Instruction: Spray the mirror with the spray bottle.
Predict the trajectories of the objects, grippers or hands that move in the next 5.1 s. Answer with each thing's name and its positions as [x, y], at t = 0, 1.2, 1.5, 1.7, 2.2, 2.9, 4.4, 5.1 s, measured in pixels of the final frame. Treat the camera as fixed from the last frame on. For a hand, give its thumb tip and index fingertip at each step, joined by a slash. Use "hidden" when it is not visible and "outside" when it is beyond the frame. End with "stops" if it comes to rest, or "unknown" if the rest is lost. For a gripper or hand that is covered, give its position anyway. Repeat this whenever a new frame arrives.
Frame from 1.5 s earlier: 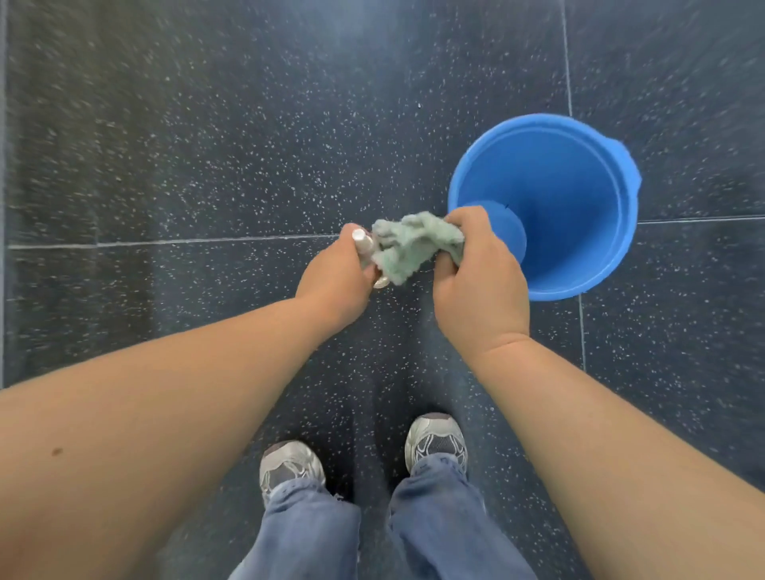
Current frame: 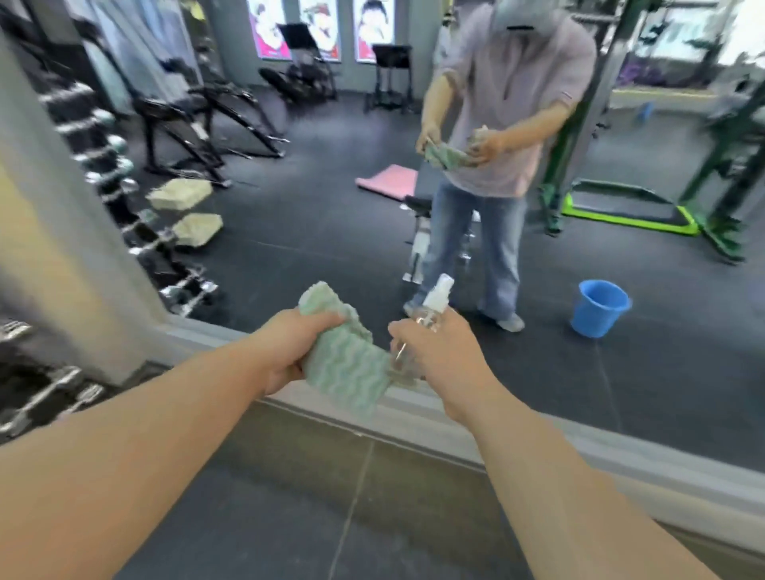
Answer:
small clear spray bottle with white nozzle: [420, 329] outside outside outside outside outside outside outside
light green cloth: [343, 355] outside outside outside outside outside outside outside
left hand: [345, 319]/[347, 324] outside outside outside outside outside outside outside
right hand: [388, 326]/[407, 326] outside outside outside outside outside outside outside

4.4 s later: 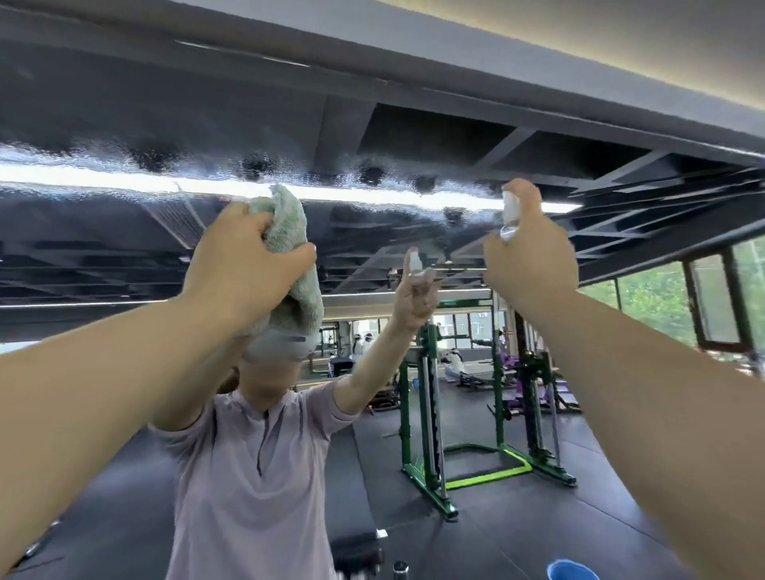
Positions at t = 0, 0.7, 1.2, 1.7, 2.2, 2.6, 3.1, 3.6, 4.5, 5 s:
small clear spray bottle with white nozzle: [509, 230] [639, 216] [734, 220] [763, 217] outside outside [742, 284] [578, 315] [150, 329] outside
light green cloth: [290, 263] [510, 250] [602, 249] [687, 251] [739, 257] [738, 280] [693, 294] [561, 332] outside hidden
left hand: [310, 236]/[294, 237] [528, 225]/[520, 231] [615, 228]/[602, 232] [703, 233]/[691, 238] [749, 244]/[738, 248] [747, 270]/[734, 274] [707, 278]/[678, 275] [578, 301]/[549, 302] outside unknown
right hand: [507, 239]/[510, 184] [642, 225]/[646, 179] [732, 230]/[735, 190] outside outside outside [730, 286]/[728, 257] [580, 326]/[567, 279] [158, 340]/[118, 279] outside

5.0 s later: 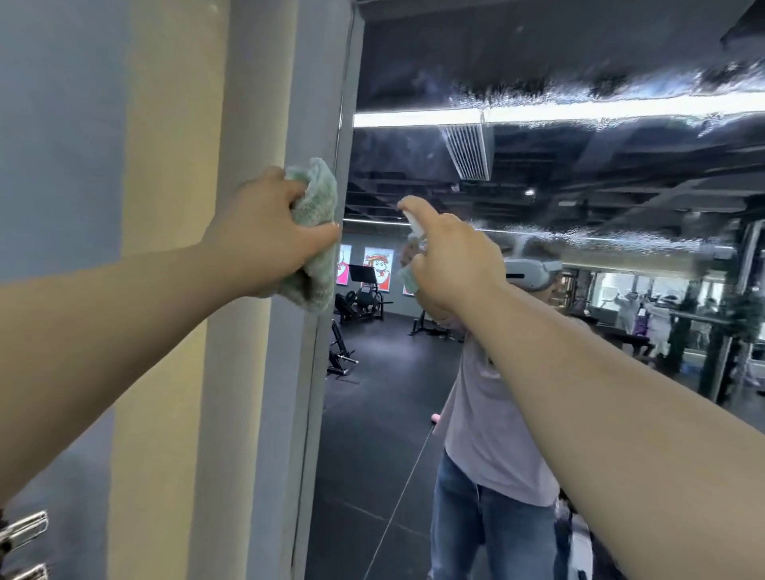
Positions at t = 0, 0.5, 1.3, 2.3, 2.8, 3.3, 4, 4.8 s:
small clear spray bottle with white nozzle: [421, 240] [384, 252] [496, 356] outside outside hidden hidden hidden
light green cloth: [313, 236] [275, 257] [379, 332] [563, 373] outside outside hidden hidden
left hand: [336, 218]/[315, 213] [292, 242]/[277, 246] [409, 316]/[384, 322] [599, 349]/[549, 353] outside outside unknown
right hand: [427, 247]/[404, 200] [383, 255]/[365, 221] [490, 355]/[496, 321] [755, 339]/outside outside unknown

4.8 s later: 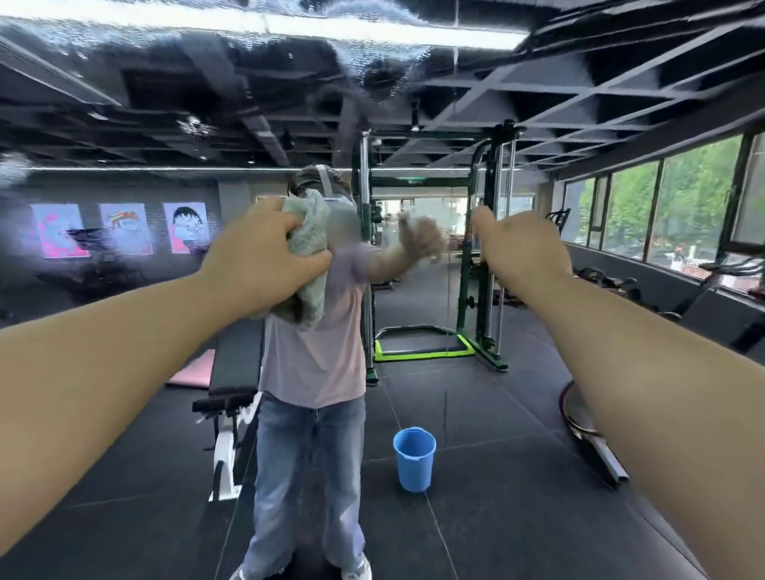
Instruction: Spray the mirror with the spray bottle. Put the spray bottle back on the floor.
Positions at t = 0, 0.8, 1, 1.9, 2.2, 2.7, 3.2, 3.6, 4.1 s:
light green cloth: [306, 258] outside outside outside hidden outside outside outside outside
left hand: [335, 245]/[310, 240] outside outside unknown
right hand: [478, 209]/[499, 255] [125, 190]/[170, 250] outside outside outside outside outside outside [18, 497]/[19, 541]

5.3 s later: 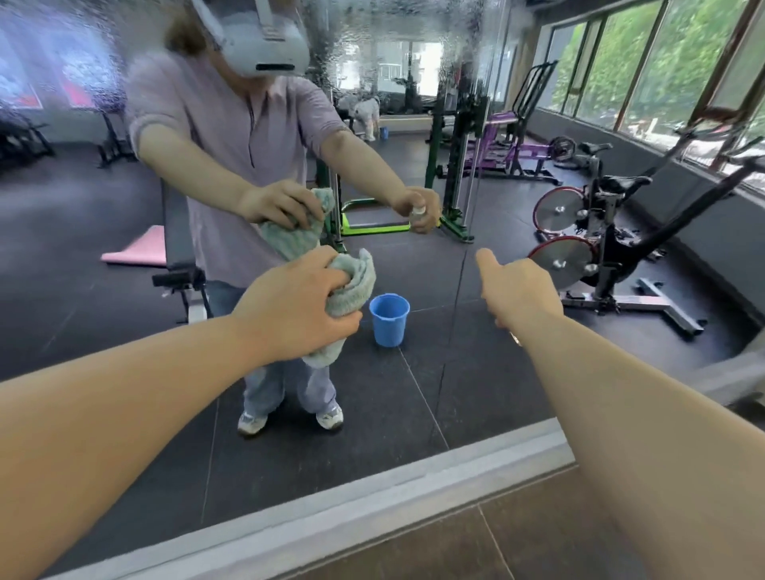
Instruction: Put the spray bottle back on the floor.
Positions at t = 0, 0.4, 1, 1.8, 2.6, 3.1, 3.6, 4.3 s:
small clear spray bottle with white nozzle: [514, 335] hidden hidden outside outside outside outside outside
light green cloth: [343, 304] [284, 298] outside outside outside outside outside outside
left hand: [361, 309]/[336, 305] [297, 299]/[271, 301] outside outside outside outside outside outside
right hand: [482, 250]/[486, 293] [439, 218]/[448, 265] outside/[39, 361] outside outside outside outside outside

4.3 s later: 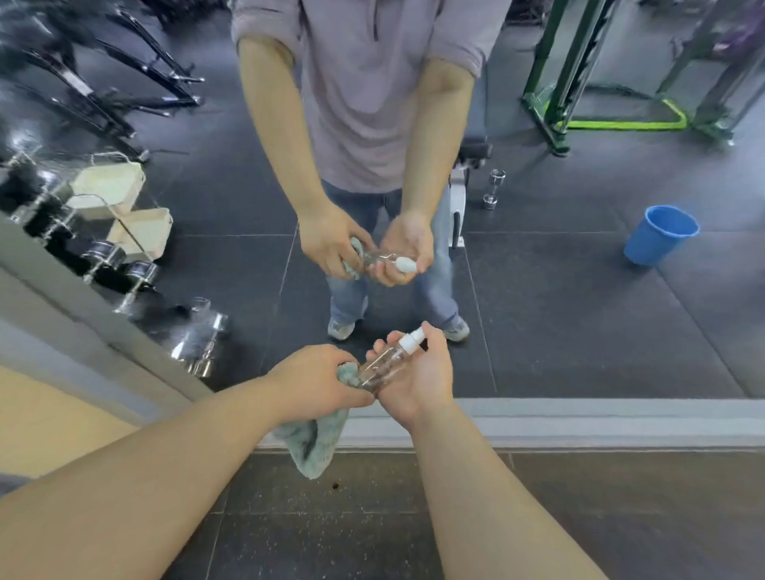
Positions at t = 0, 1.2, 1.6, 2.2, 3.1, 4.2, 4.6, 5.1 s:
small clear spray bottle with white nozzle: [388, 361] outside outside outside outside [332, 432] [188, 449] [159, 486]
light green cloth: [319, 426] outside outside outside outside [318, 515] [138, 541] outside
left hand: [377, 397]/[348, 391] outside outside outside outside [323, 449]/[317, 462] [168, 471]/[168, 485] [136, 523]/[141, 488]
right hand: [415, 321]/[394, 342] outside outside outside outside [348, 396]/[335, 407] [215, 413]/[191, 427] [175, 444]/[166, 461]

